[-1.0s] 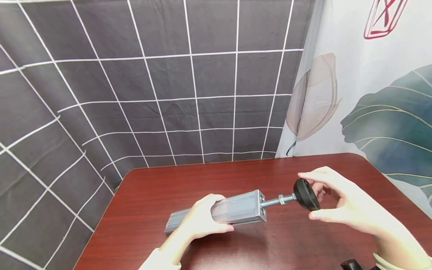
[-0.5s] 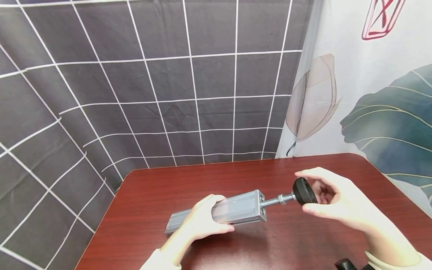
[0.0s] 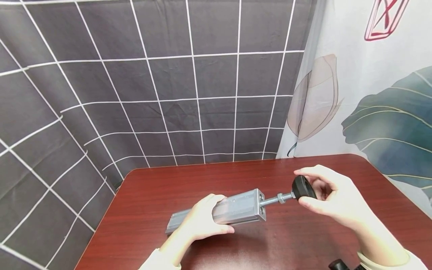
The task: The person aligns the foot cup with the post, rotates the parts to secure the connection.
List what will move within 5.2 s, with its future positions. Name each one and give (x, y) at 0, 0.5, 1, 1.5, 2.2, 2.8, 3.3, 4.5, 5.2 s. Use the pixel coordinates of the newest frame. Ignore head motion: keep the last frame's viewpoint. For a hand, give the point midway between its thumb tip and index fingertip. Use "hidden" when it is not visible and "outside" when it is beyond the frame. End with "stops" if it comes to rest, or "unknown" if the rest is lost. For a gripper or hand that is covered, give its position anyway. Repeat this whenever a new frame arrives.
black foot cup with threaded stem: (300, 193) (301, 194) (301, 194) (304, 198) (304, 196) (303, 195) (302, 195) (303, 195) (305, 202)
right hand: (302, 189) (307, 191) (305, 195) (307, 194) (312, 199) (314, 197) (308, 193) (309, 193) (308, 197)

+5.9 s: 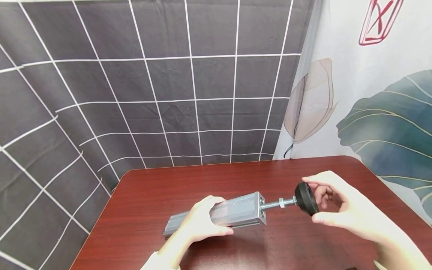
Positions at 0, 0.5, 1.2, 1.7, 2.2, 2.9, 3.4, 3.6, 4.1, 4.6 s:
black foot cup with threaded stem: (302, 200) (301, 199) (300, 198) (300, 199) (300, 198) (301, 201) (300, 202) (300, 199) (294, 191) (296, 195)
right hand: (313, 201) (313, 204) (312, 195) (313, 201) (314, 197) (312, 197) (317, 204) (311, 198) (312, 190) (306, 198)

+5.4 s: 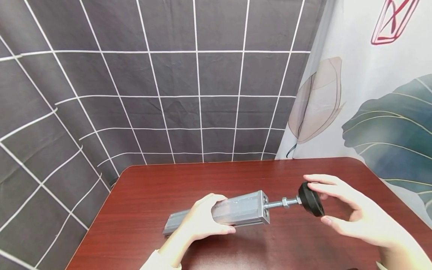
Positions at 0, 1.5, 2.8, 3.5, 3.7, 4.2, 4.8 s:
right hand: (317, 204) (326, 197) (326, 202) (316, 198) (321, 197) (322, 205) (322, 201)

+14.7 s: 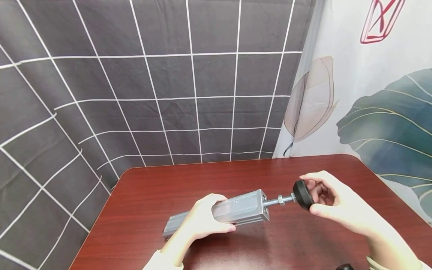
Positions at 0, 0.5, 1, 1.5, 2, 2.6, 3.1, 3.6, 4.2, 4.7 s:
right hand: (309, 196) (316, 203) (312, 196) (315, 203) (315, 199) (313, 197) (314, 202) stops

